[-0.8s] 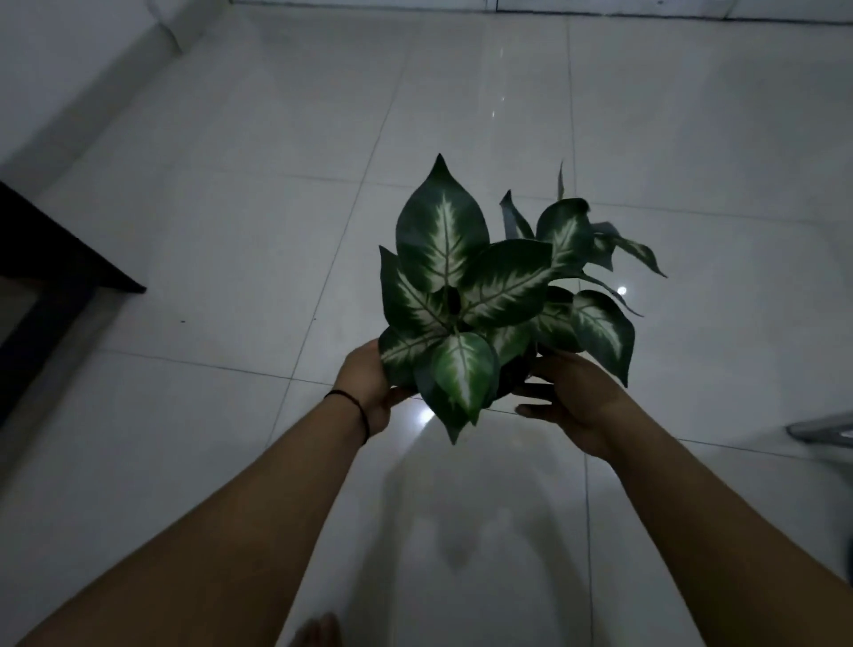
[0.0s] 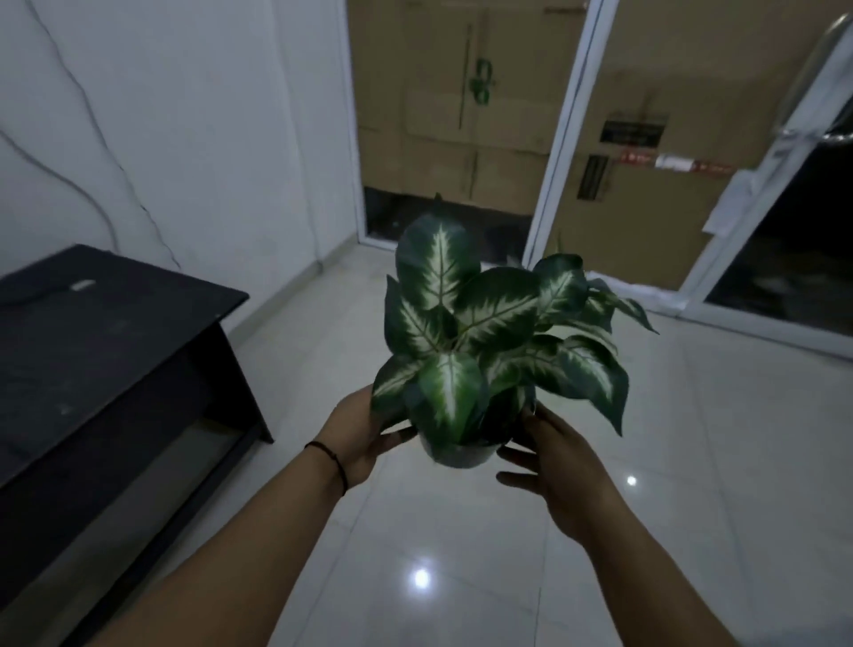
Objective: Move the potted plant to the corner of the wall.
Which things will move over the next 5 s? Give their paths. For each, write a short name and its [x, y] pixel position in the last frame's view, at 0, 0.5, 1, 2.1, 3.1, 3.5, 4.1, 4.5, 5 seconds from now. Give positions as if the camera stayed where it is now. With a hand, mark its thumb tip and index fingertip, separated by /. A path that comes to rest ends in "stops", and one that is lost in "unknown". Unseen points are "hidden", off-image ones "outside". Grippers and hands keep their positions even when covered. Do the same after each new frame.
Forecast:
leafy plant in black pot: [477, 347] [550, 181] [487, 89] [321, 98] [210, 153] [221, 230] [229, 328] [219, 342] [227, 355]
left hand: [406, 390]/[421, 387] [444, 276]/[465, 262] [416, 184]/[426, 187] [309, 144]/[309, 136] [205, 177]/[202, 169] [217, 243]/[211, 246] [229, 345]/[228, 344] [222, 360]/[219, 361] [222, 367]/[226, 366]
right hand: [521, 401]/[506, 393] [605, 271]/[561, 285] [545, 167]/[520, 167] [356, 127]/[349, 122] [242, 170]/[232, 166] [242, 233]/[235, 236] [249, 331]/[241, 333] [241, 343]/[233, 343] [245, 352]/[241, 355]

